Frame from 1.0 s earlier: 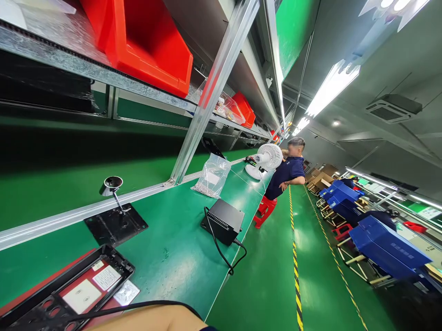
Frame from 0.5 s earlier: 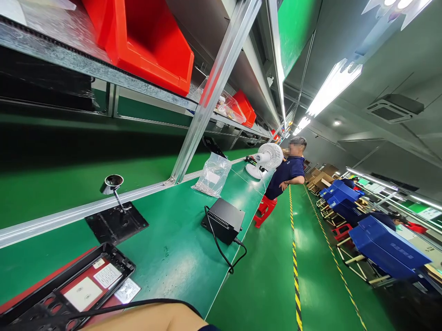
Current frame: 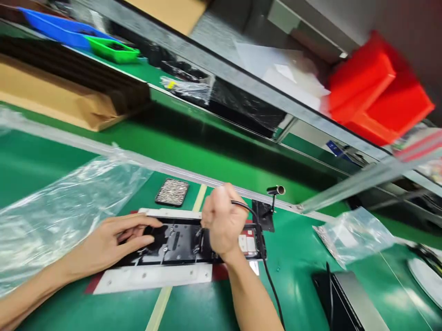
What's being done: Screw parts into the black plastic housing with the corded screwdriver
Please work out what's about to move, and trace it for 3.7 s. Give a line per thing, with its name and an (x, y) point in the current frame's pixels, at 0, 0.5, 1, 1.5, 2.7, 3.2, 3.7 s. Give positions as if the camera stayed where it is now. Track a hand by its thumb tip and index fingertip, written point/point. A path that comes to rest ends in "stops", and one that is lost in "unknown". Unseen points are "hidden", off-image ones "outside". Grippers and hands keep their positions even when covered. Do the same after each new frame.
yellow corded electric screwdriver: (220, 211) (207, 213) (205, 212) (204, 214) hidden (219, 213) (218, 211)
right hand: (212, 185)/(208, 212) (222, 179)/(214, 211) (219, 177)/(214, 190) (212, 179)/(207, 208) unknown

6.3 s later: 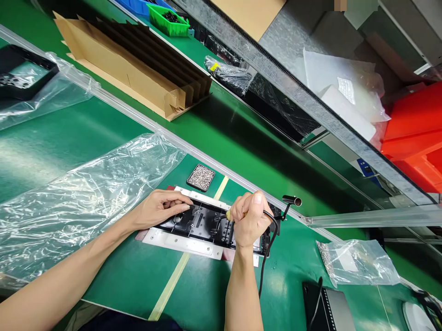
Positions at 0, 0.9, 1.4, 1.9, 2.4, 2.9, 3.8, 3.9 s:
yellow corded electric screwdriver: (242, 212) (241, 212) (242, 213) (243, 219) (249, 219) (234, 207) (247, 212) (246, 212)
left hand: (189, 204)/(190, 205) (190, 204)/(191, 206) (189, 202)/(190, 204) (253, 222)/(258, 183) (262, 211)/(266, 215) (248, 201)/(252, 201) (263, 203)/(258, 203) (263, 204)/(259, 203)
right hand: (257, 190)/(246, 215) (257, 190)/(245, 217) (258, 189)/(245, 213) (247, 192)/(236, 210) (245, 193)/(239, 211) (225, 187)/(230, 203) (246, 186)/(236, 205) (247, 186)/(236, 206)

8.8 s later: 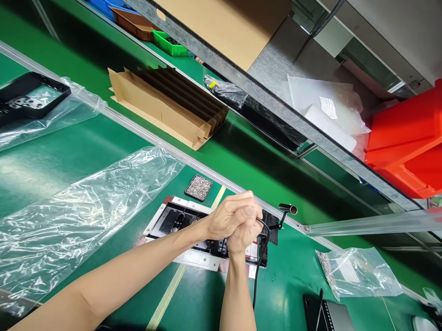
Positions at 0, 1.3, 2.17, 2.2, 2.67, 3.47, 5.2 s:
left hand: (253, 210)/(259, 223) (246, 205)/(257, 220) stops

